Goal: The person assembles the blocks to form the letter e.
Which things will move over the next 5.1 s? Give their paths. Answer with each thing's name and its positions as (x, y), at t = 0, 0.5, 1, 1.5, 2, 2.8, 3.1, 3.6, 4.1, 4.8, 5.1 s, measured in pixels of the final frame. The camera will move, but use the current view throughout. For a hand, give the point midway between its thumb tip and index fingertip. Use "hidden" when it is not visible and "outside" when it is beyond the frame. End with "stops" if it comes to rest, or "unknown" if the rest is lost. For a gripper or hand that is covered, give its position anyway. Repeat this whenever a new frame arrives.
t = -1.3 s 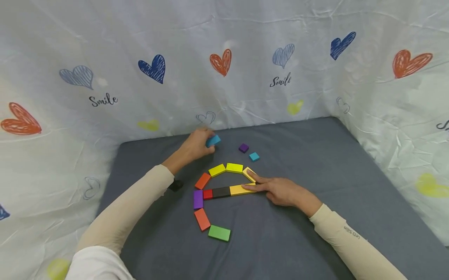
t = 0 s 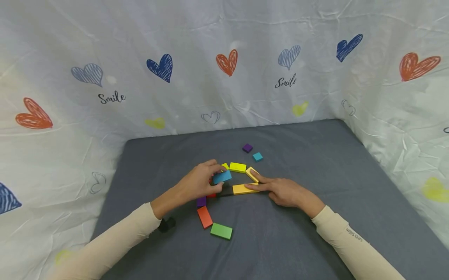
light blue rectangular block: (222, 177) (233, 202) (241, 227) (243, 234) stops
small purple square block: (248, 148) (248, 148) (248, 148) (248, 148) (248, 148) (248, 148) (248, 148) (248, 148) (248, 148) (246, 145) (239, 144)
left hand: (223, 179) (234, 204) (243, 229) (246, 238) (245, 236) (246, 231) (245, 199) (243, 146) (246, 141) (244, 148) (238, 145)

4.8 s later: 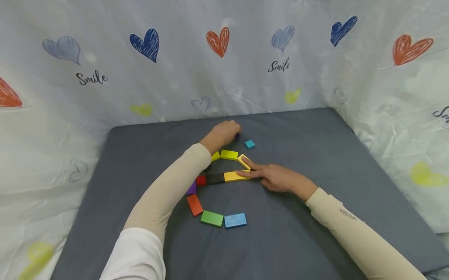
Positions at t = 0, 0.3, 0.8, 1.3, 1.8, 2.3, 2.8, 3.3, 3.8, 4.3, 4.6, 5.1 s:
small purple square block: (239, 133) (231, 132) (223, 131) (222, 148) (245, 190) (255, 217) (252, 217) stops
left hand: (236, 136) (230, 134) (223, 133) (224, 151) (245, 192) (254, 220) (252, 219) (251, 217) (251, 214) (246, 166) (244, 142) (250, 138)

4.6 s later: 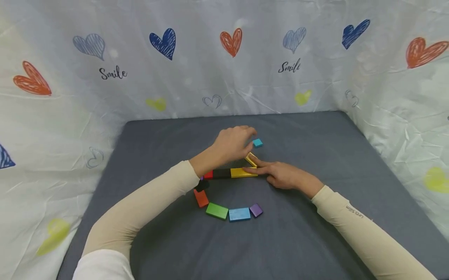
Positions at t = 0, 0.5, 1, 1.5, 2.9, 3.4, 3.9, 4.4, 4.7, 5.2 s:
small teal square block: (257, 142) (257, 142) (260, 142) (259, 143) (246, 146) (246, 170) (259, 196) (265, 203) stops
left hand: (253, 139) (259, 137) (261, 140) (258, 145) (246, 148) (246, 171) (260, 198) (266, 204) (267, 204) (264, 210)

